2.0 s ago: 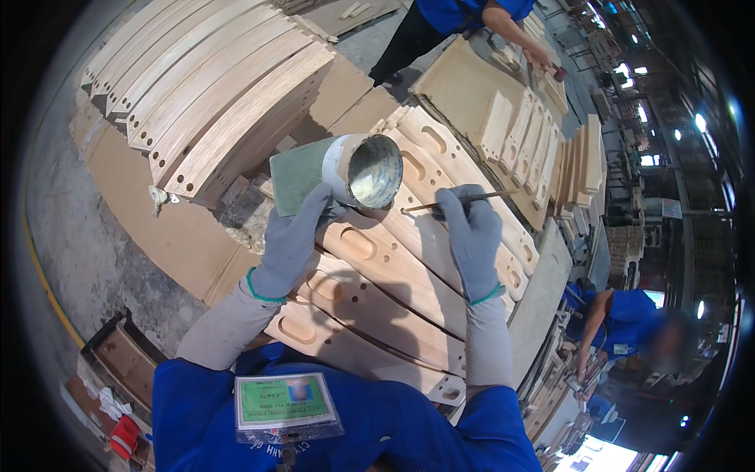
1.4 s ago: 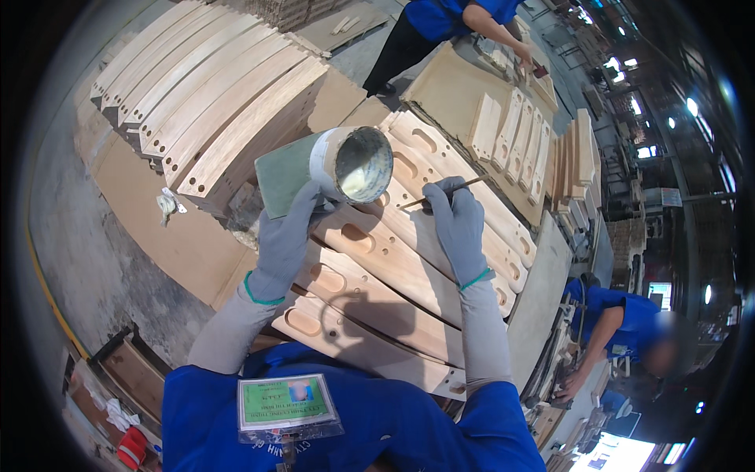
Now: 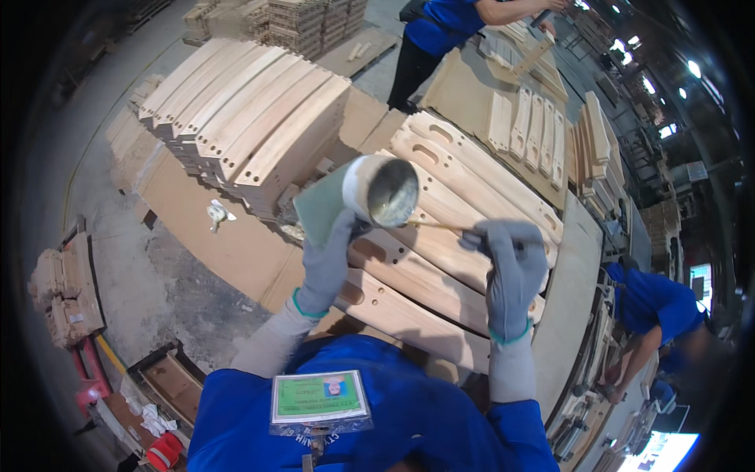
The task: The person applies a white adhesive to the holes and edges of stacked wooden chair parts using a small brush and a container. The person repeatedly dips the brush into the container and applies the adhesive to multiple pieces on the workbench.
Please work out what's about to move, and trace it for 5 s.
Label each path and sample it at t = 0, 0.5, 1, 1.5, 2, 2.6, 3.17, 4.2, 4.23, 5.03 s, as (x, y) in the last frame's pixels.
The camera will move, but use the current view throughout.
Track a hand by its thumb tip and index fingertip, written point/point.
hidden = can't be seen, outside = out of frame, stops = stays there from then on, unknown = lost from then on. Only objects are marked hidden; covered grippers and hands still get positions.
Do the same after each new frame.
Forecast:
left hand: (346, 218)/(349, 202) (347, 208)/(353, 201) (345, 213)/(346, 199) (345, 211)/(346, 197) (368, 224)/(367, 205) (337, 246)/(341, 228) (329, 284)/(326, 254) (335, 242)/(343, 228) (335, 242)/(342, 227) (345, 255)/(346, 234)
right hand: (495, 229)/(495, 227) (437, 209)/(439, 211) (444, 200)/(442, 202) (443, 200)/(447, 210) (448, 212)/(449, 217) (455, 270)/(463, 265) (424, 376)/(417, 374) (429, 247)/(427, 247) (428, 245)/(427, 246) (419, 251)/(420, 254)

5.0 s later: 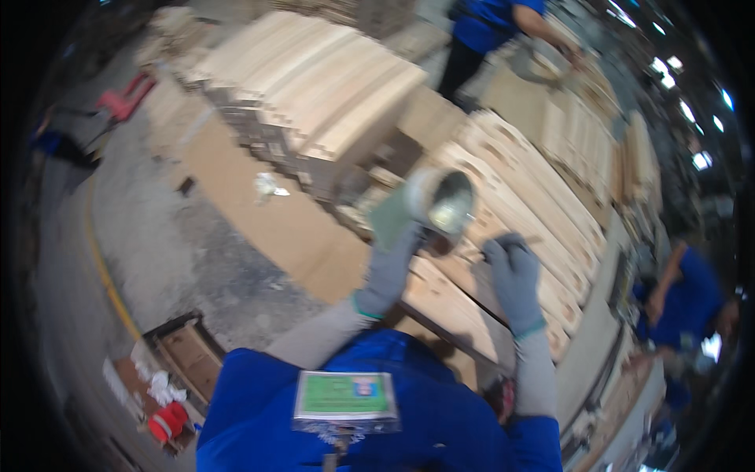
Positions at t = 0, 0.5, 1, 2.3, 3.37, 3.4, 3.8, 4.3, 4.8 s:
left hand: (409, 244)/(411, 222) (424, 231)/(430, 220) (431, 260)/(436, 235) (415, 254)/(414, 229) (409, 232)/(413, 216) (409, 233)/(413, 217) (413, 239)/(415, 220) (412, 232)/(420, 221) (414, 235)/(421, 225)
right hand: (488, 248)/(487, 251) (551, 257)/(546, 258) (543, 321)/(549, 317) (525, 354)/(527, 348) (463, 298)/(464, 279) (461, 298)/(463, 279) (460, 296)/(460, 280) (451, 307)/(452, 294) (463, 294)/(467, 278)

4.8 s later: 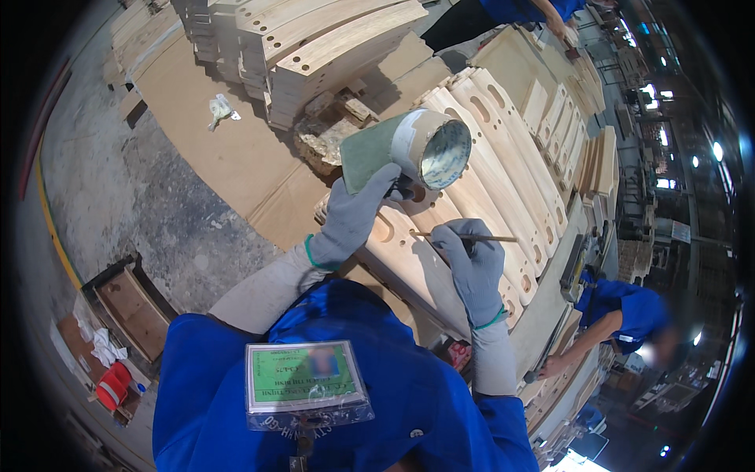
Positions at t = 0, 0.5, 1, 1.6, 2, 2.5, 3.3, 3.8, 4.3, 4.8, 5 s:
left hand: (389, 176)/(397, 166) (388, 174)/(399, 167) (443, 239)/(465, 204) (502, 307)/(521, 281) (480, 292)/(487, 278) (477, 279)/(483, 265) (476, 281)/(481, 271) (468, 278)/(474, 266) (468, 288)/(478, 272) (480, 308)/(496, 283) (482, 309)/(500, 283)
right hand: (437, 250)/(444, 232) (474, 264)/(483, 248) (547, 331)/(546, 327) (517, 396)/(525, 395) (540, 362)/(537, 360) (505, 344)/(510, 337) (505, 342)/(510, 334) (518, 326)/(515, 323) (550, 363)/(551, 358) (534, 376)/(542, 380) (526, 384)/(538, 388)

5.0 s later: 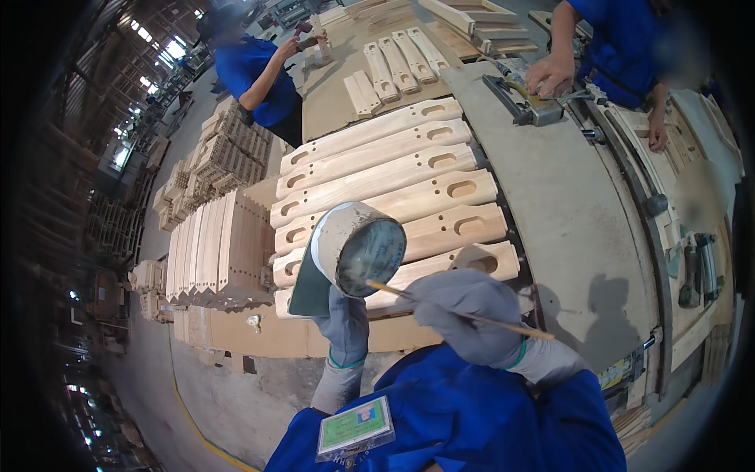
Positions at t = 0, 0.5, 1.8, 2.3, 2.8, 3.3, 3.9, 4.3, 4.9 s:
left hand: (329, 290)/(318, 265) (326, 290)/(314, 266) (339, 280)/(330, 261) (346, 249)/(345, 236) (348, 252)/(346, 239) (361, 257)/(354, 243) (350, 251)/(349, 240) (346, 251)/(347, 238) (345, 281)/(339, 256)
right hand: (424, 304)/(433, 295) (422, 301)/(426, 287) (427, 327)/(435, 315) (439, 190)/(452, 191) (438, 191)/(450, 191) (435, 192)/(446, 195) (437, 185)/(449, 189) (442, 188)/(452, 189) (420, 331)/(409, 320)

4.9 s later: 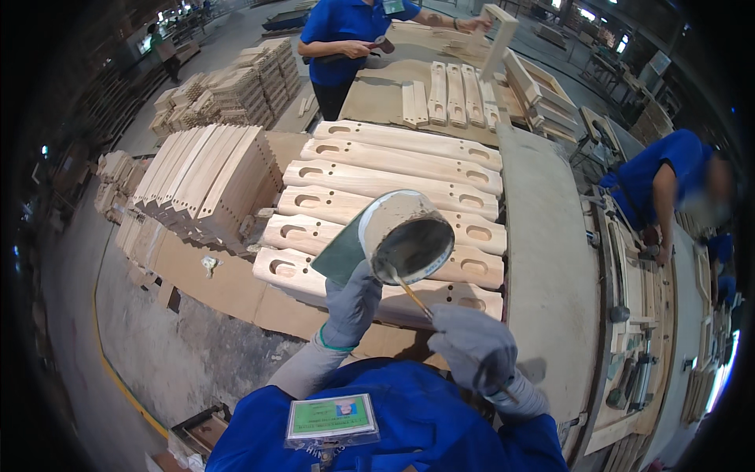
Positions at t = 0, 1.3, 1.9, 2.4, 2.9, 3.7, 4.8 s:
left hand: (363, 271)/(367, 245) (365, 226)/(367, 217) (363, 228)/(366, 218) (379, 227)/(383, 215) (364, 231)/(361, 205) (382, 179)/(384, 172) (382, 180)/(386, 177)
right hand: (432, 343)/(434, 331) (471, 187)/(477, 194) (467, 197)/(473, 201) (489, 215)/(490, 214) (456, 310)/(458, 300) (473, 156)/(476, 162) (460, 162)/(464, 168)

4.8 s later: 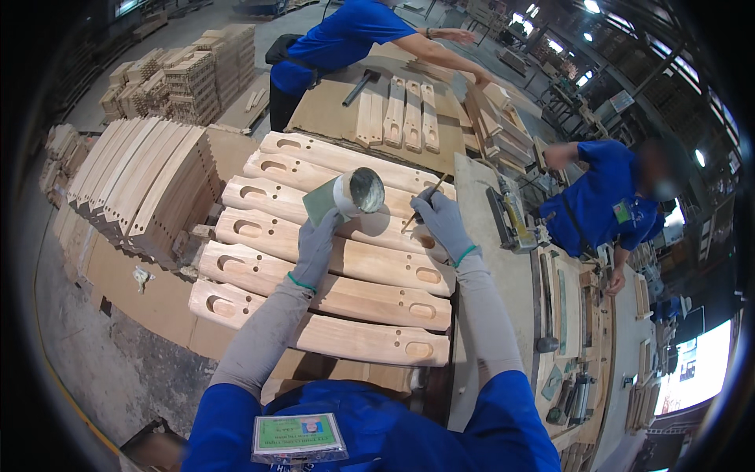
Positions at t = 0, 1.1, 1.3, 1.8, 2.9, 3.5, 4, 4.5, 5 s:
left hand: (331, 211)/(336, 206) (334, 256)/(333, 230) (334, 251)/(337, 224) (346, 202)/(351, 192) (342, 200)/(342, 192) (343, 199)/(351, 195) (358, 203)/(361, 192) (349, 205)/(349, 192) (357, 207)/(360, 194)
right hand: (418, 200)/(420, 205) (435, 314)/(445, 307) (432, 348)/(434, 347) (468, 203)/(467, 206) (430, 167)/(436, 174) (429, 173)/(434, 179) (431, 204)/(434, 197) (410, 265)/(410, 257) (423, 242)/(425, 236)

